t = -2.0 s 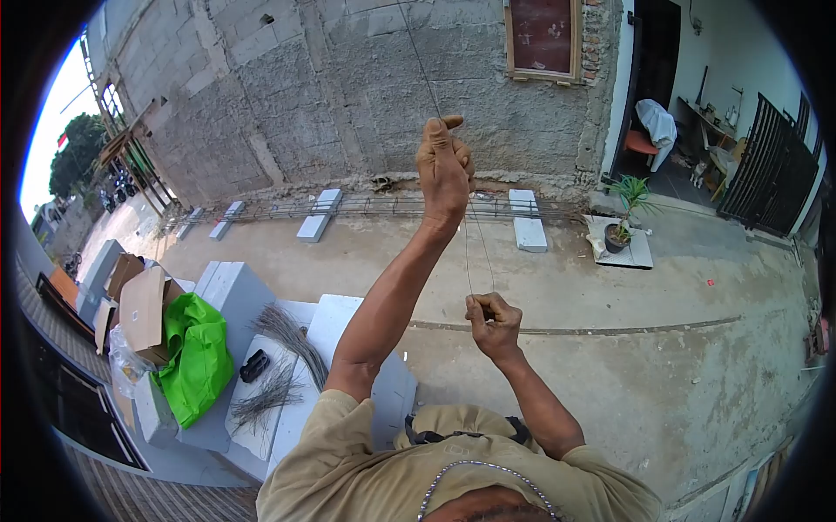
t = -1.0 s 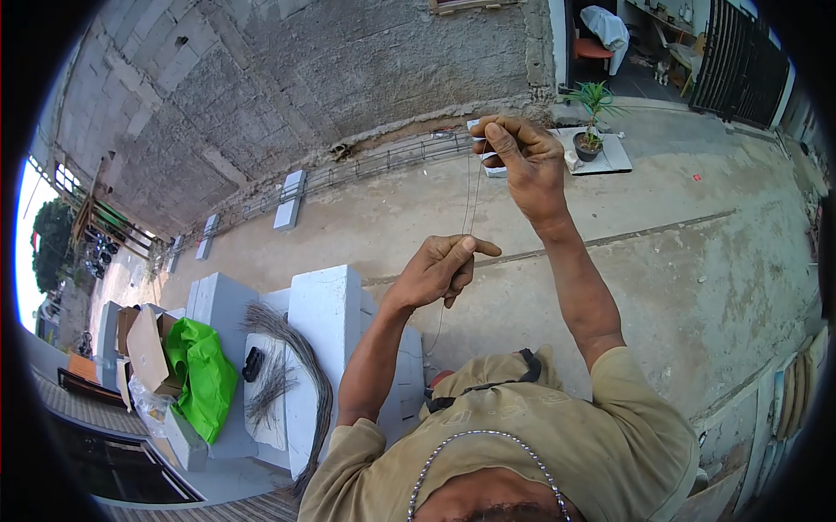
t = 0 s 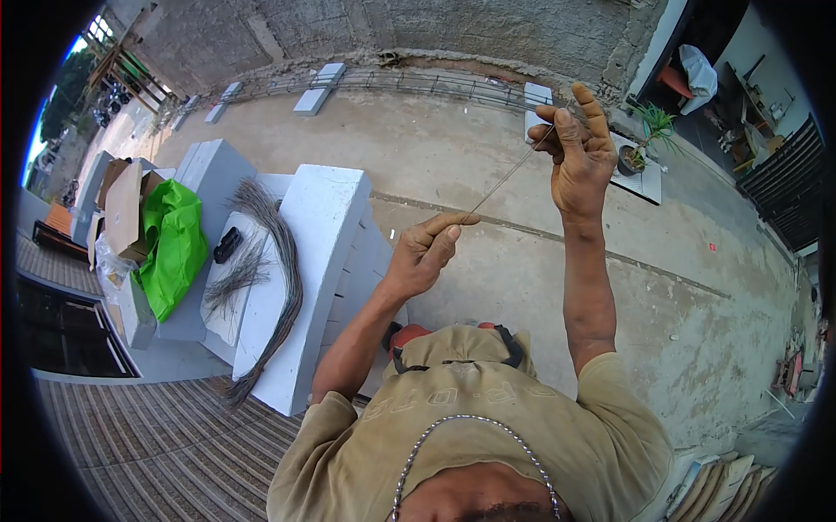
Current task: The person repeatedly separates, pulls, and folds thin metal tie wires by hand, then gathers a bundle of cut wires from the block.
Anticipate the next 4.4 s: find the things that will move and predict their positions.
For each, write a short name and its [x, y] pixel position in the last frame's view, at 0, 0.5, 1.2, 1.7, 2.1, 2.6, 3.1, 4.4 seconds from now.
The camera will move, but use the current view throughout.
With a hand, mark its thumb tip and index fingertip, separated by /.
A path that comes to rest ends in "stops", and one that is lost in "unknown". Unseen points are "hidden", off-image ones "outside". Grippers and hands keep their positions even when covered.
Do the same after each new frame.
single thin metal tie wire: [496, 188] [425, 234] [339, 204] [342, 189] [356, 215] [335, 268] [378, 264] [413, 295]
left hand: [460, 232]/[476, 217] [406, 246]/[418, 234] [271, 190]/[292, 180] [300, 212]/[323, 200] [299, 230]/[319, 200] [281, 253]/[287, 222] [319, 254]/[337, 240] [359, 239]/[363, 223]
right hand: [563, 113]/[570, 89] [462, 225]/[430, 218] [356, 219]/[345, 218] [380, 209]/[373, 199] [372, 233]/[366, 220] [332, 279]/[344, 255] [401, 277]/[419, 276] [418, 293]/[433, 318]

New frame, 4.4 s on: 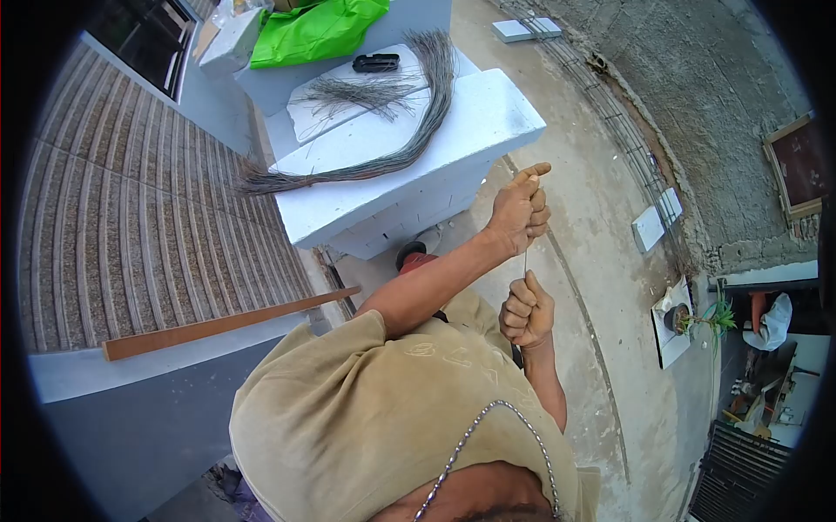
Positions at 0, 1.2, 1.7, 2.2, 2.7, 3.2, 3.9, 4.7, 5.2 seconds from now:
bundle of short cut wires: [358, 94] [362, 89] [360, 105] [348, 92] [337, 80] [434, 95] [434, 85] [406, 71] [586, 118]
left hand: [532, 176]/[545, 168] [352, 130]/[367, 75] [354, 115]/[364, 98] [342, 98]/[345, 87] [337, 89]/[343, 65] [424, 89]/[431, 84] [418, 76]/[417, 73] [416, 61]/[415, 57] [398, 76]/[395, 62]
right hand: [529, 260]/[522, 290] [381, 118]/[385, 103] [449, 131]/[452, 123] [565, 273]/[566, 272] [558, 259]/[571, 251] [460, 101]/[460, 88] [462, 91]/[470, 93] [437, 92]/[435, 78] [575, 118]/[581, 124]

